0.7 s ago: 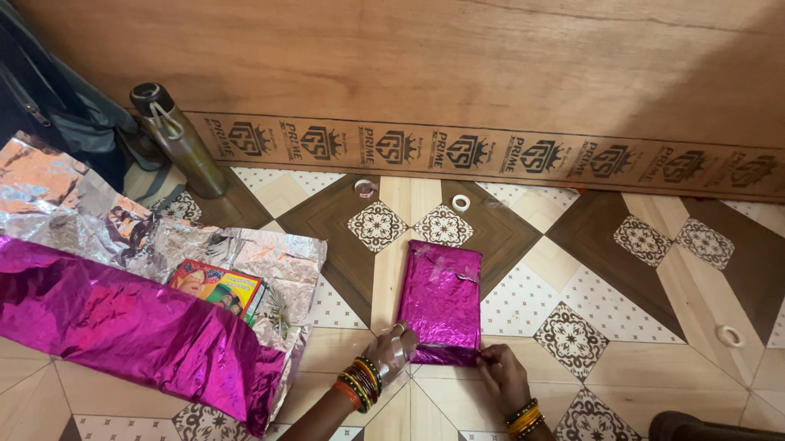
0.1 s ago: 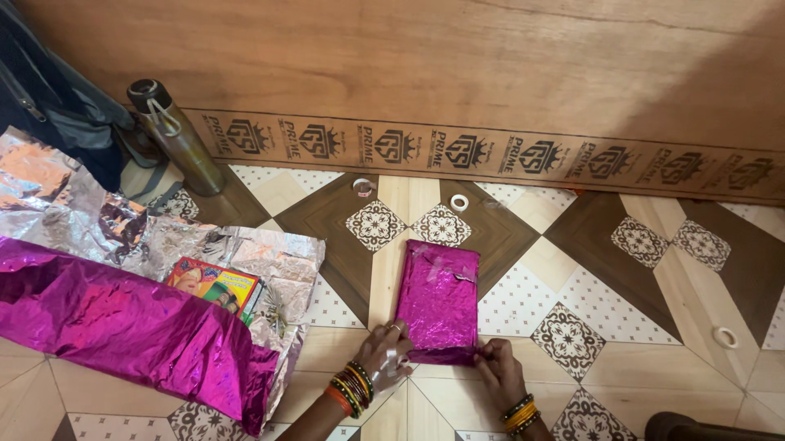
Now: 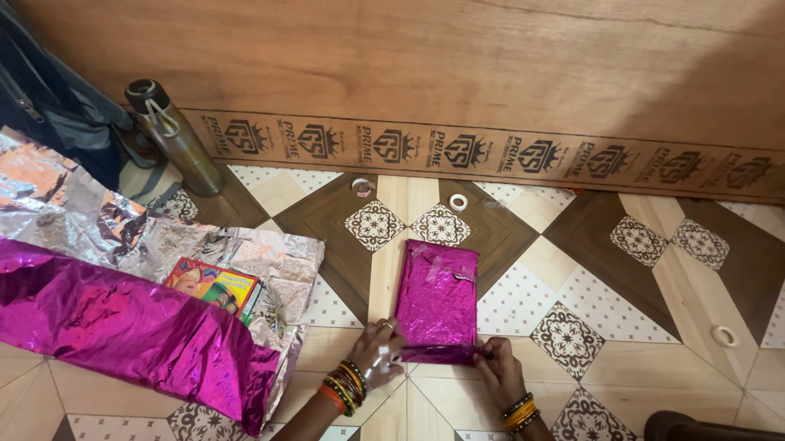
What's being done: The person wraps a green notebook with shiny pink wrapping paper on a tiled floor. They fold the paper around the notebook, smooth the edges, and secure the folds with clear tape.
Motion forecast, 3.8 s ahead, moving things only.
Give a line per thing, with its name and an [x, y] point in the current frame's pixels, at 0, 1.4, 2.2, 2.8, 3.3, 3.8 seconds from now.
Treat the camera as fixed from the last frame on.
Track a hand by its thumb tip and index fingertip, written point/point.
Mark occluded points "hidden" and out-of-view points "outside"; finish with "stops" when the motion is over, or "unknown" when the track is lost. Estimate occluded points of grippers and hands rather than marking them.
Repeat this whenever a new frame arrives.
left hand: [401, 370]/[399, 338] [397, 338]/[402, 317] [425, 342]/[427, 322] [417, 334]/[424, 318] [413, 329]/[425, 318] [411, 324]/[423, 318]
right hand: [478, 357]/[488, 348] [482, 354]/[486, 348] [480, 351]/[472, 338] [474, 349]/[472, 343] [472, 342]/[475, 340] [472, 340]/[476, 336]

